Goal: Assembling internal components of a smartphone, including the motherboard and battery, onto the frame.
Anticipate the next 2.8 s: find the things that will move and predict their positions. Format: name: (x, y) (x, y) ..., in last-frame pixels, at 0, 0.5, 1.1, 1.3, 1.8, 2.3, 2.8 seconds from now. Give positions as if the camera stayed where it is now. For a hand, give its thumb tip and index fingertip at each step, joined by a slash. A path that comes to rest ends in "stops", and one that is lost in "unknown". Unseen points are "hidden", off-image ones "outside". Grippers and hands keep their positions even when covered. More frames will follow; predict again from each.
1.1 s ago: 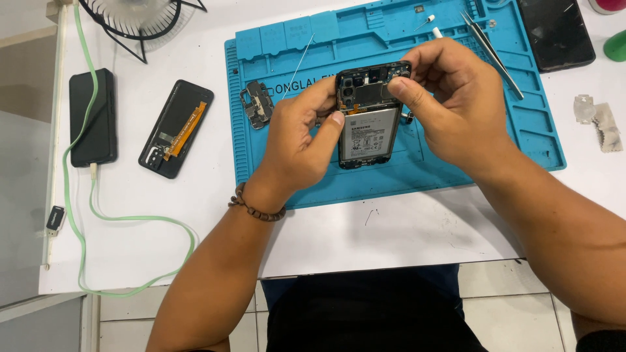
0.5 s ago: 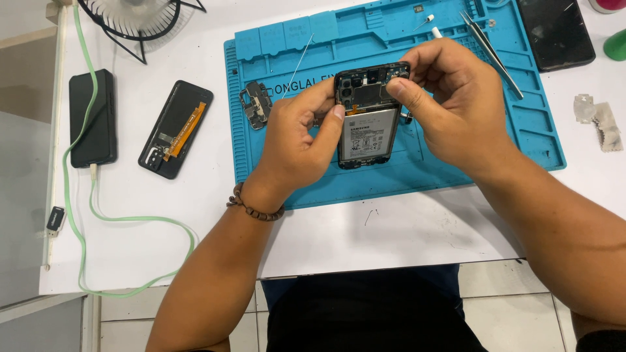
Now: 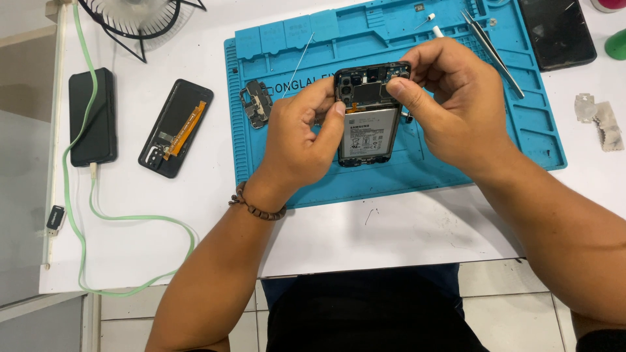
open smartphone frame with motherboard and battery: (369, 114) (368, 113) (366, 122) (359, 114) (355, 91) (357, 81) (266, 57)
left hand: (339, 104)/(358, 103) (357, 104)/(358, 74) (355, 104)/(351, 96) (340, 95)/(332, 87) (328, 91)/(314, 78) (341, 93)/(331, 64) (232, 57)/(229, 40)
right hand: (394, 81)/(404, 76) (391, 84)/(401, 75) (388, 92)/(396, 71) (379, 104)/(383, 58) (358, 141)/(367, 55) (354, 130)/(381, 48) (436, 43)/outside

